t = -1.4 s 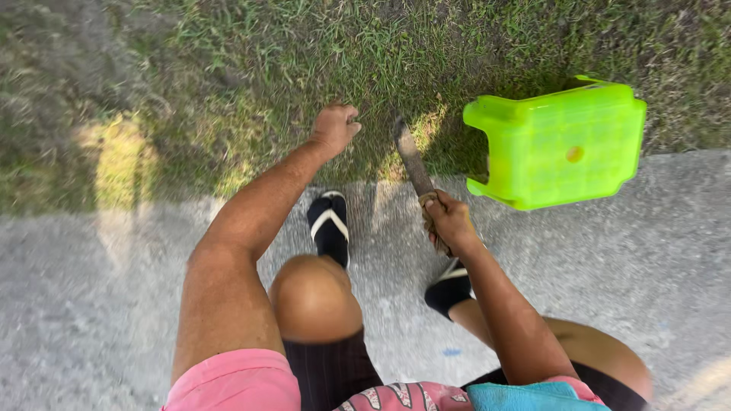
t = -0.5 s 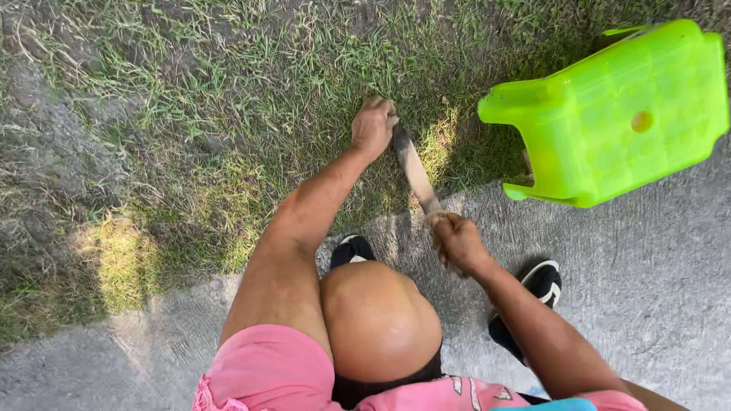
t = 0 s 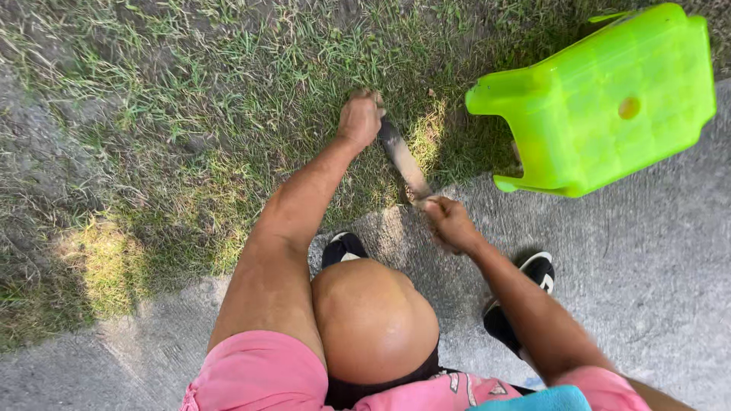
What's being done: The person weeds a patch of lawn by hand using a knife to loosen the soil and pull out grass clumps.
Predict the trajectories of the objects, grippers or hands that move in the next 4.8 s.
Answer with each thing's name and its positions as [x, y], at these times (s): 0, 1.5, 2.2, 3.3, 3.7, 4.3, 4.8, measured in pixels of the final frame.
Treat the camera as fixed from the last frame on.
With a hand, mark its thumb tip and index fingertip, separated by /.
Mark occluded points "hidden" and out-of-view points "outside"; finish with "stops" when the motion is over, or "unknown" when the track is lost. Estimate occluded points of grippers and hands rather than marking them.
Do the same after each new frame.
long knife with cord-wrapped handle: [412, 177] [420, 182] [412, 165] [430, 147] [407, 133] [381, 131] [382, 126]
left hand: [376, 111]/[380, 102] [381, 106]/[380, 110] [381, 104]/[378, 106] [362, 69]/[358, 75] [347, 40]/[348, 44] [351, 48]/[350, 43] [342, 51]/[347, 45]
right hand: [428, 207]/[424, 209] [434, 209]/[436, 227] [419, 182]/[426, 192] [438, 179]/[444, 193] [415, 166]/[414, 170] [390, 152]/[393, 167] [387, 138]/[389, 159]

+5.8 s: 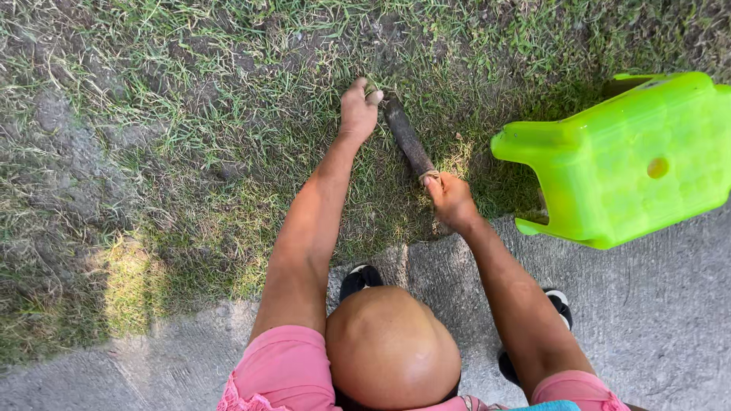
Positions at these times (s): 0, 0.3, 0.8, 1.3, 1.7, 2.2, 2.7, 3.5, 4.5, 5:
long knife with cord-wrapped handle: [419, 160] [415, 159] [437, 174] [411, 119] [463, 76] outside outside [475, 33] [466, 20] [476, 32]
small tuft of grass: [373, 92] [375, 90] [253, 66] [318, 86] [254, 112] outside [304, 73] hidden hidden hidden
left hand: [375, 98]/[372, 97] [376, 87]/[364, 71] [263, 62]/[255, 52] [315, 100]/[321, 98] [262, 114]/[256, 109] outside [300, 82]/[303, 74] outside [383, 12]/[376, 11] outside
right hand: [426, 178]/[430, 189] [417, 173]/[418, 186] [456, 203]/[461, 215] [439, 138]/[452, 144] [495, 91]/[498, 91] outside outside/[510, 3] [504, 46]/[509, 68] [480, 22]/[488, 44] [502, 41]/[514, 51]

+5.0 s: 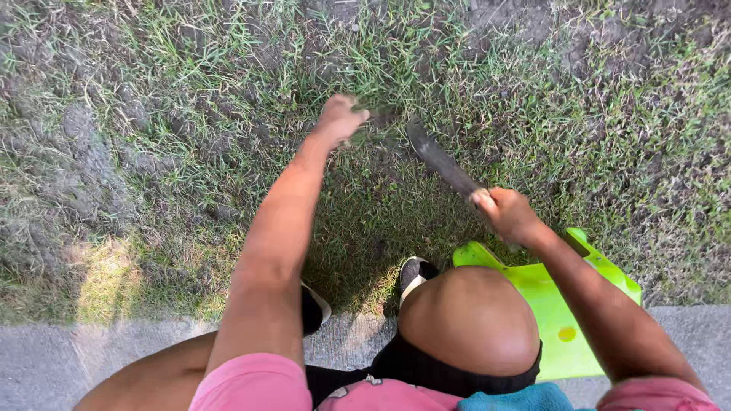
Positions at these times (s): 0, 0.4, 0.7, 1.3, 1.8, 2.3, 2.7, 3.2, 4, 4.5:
long knife with cord-wrapped handle: [457, 178] [445, 167] [486, 173] [443, 180] [436, 188] [446, 169] [442, 175] [449, 193] [434, 172] [444, 170]
green grass clump: [360, 105] [298, 126] hidden hidden hidden hidden hidden hidden hidden hidden
grass clump with roots: hidden hidden hidden [395, 127] [393, 113] [388, 117] [394, 114] [331, 133] [385, 99] [387, 131]
left hand: [366, 113]/[358, 103] [313, 134]/[310, 132] [375, 173]/[377, 169] [394, 150]/[405, 132] [391, 128]/[390, 119] [393, 114]/[382, 117] [402, 121]/[390, 124] [341, 145]/[332, 140] [386, 114]/[383, 105] [397, 148]/[390, 146]
right hand: [473, 196]/[482, 203] [468, 190]/[478, 193] [503, 199]/[504, 206] [447, 191]/[449, 207] [452, 208]/[451, 218] [453, 178]/[450, 191] [454, 190]/[459, 208] [466, 218]/[476, 229] [439, 184]/[441, 199] [456, 187]/[467, 190]

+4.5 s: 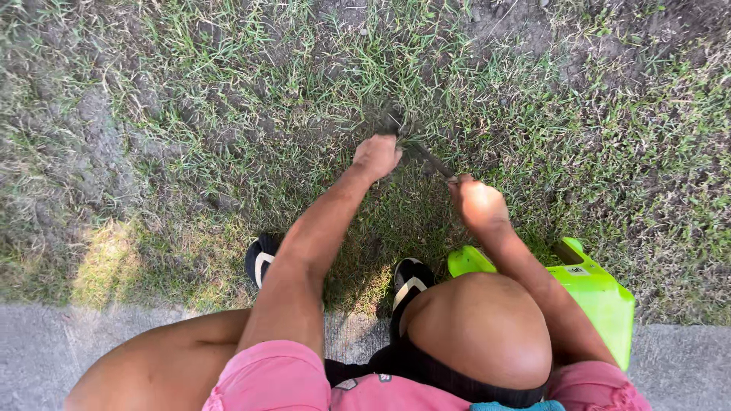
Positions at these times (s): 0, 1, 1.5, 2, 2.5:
long knife with cord-wrapped handle: [442, 169] [396, 178] [358, 170] [358, 175] [357, 179]
grass clump with roots: [388, 131] [244, 131] hidden hidden hidden
left hand: [398, 148]/[391, 146] [224, 136]/[219, 134] [269, 166]/[276, 159] [299, 175]/[310, 163] [300, 139]/[298, 122]
right hand: [453, 186]/[464, 191] [418, 199]/[428, 210] [364, 180]/[372, 195] [372, 182]/[382, 197] [364, 188]/[374, 202]

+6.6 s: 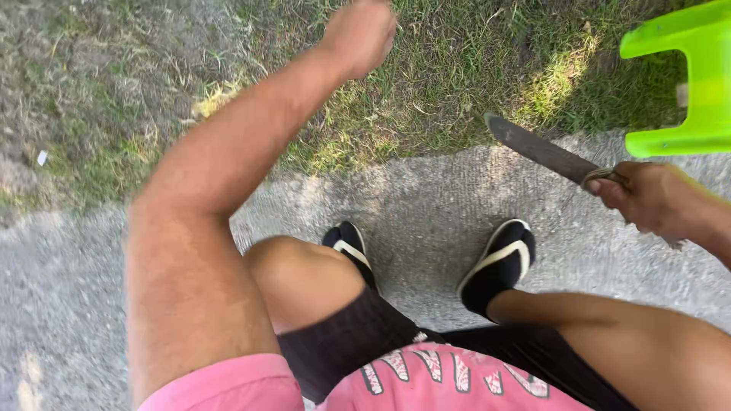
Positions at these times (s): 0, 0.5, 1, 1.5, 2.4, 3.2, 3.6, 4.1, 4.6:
long knife with cord-wrapped handle: [571, 166] [416, 162] [428, 181] [414, 181] [399, 168] [403, 176] [405, 168] [413, 156] [411, 172]
grass clump with soil: hidden [370, 98] [370, 104] [371, 106] [378, 118] [377, 106] [378, 111] [376, 110] [372, 97]
right hand: [589, 185]/[609, 196] [426, 186]/[429, 201] [435, 197]/[438, 216] [425, 201]/[426, 216] [403, 172]/[410, 193] [407, 194]/[407, 210] [413, 186]/[422, 193] [422, 169]/[432, 180] [422, 181]/[426, 189]

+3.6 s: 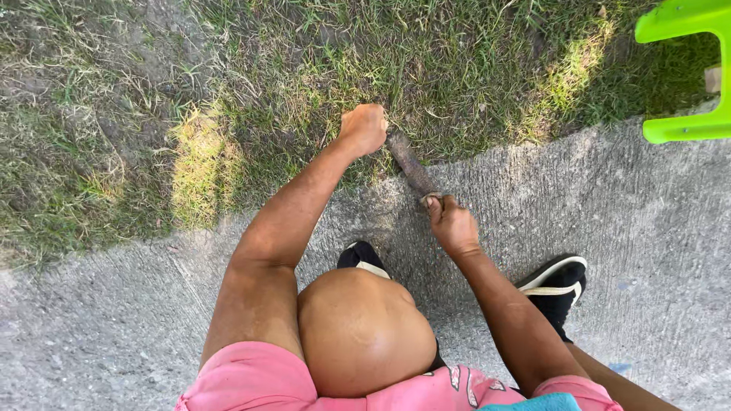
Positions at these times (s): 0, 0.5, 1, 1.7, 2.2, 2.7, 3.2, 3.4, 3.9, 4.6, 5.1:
long knife with cord-wrapped handle: [420, 182] [431, 169] [430, 186] [432, 167] [443, 127] [368, 109] [407, 127] [528, 49] [548, 175] [551, 177] [540, 158]
grass clump with soil: [385, 122] [383, 121] [382, 109] [387, 124] [317, 104] [321, 101] [329, 106] hidden hidden hidden hidden
left hand: [379, 127]/[377, 125] [378, 120]/[376, 124] [383, 115]/[383, 109] [381, 126]/[380, 126] [317, 102]/[314, 109] [317, 110]/[314, 113] [307, 119]/[303, 119] [263, 80]/[257, 93] [321, 48]/[316, 22] [494, 92]/[477, 102] [466, 100]/[457, 91]
right hand: [433, 201]/[442, 207] [444, 184]/[454, 193] [444, 196]/[447, 203] [443, 191]/[452, 187] [462, 158]/[480, 158] [394, 151]/[405, 148] [428, 128]/[441, 130] [551, 79]/[583, 67] [577, 204]/[573, 209] [582, 203]/[569, 213] [556, 170]/[552, 191]

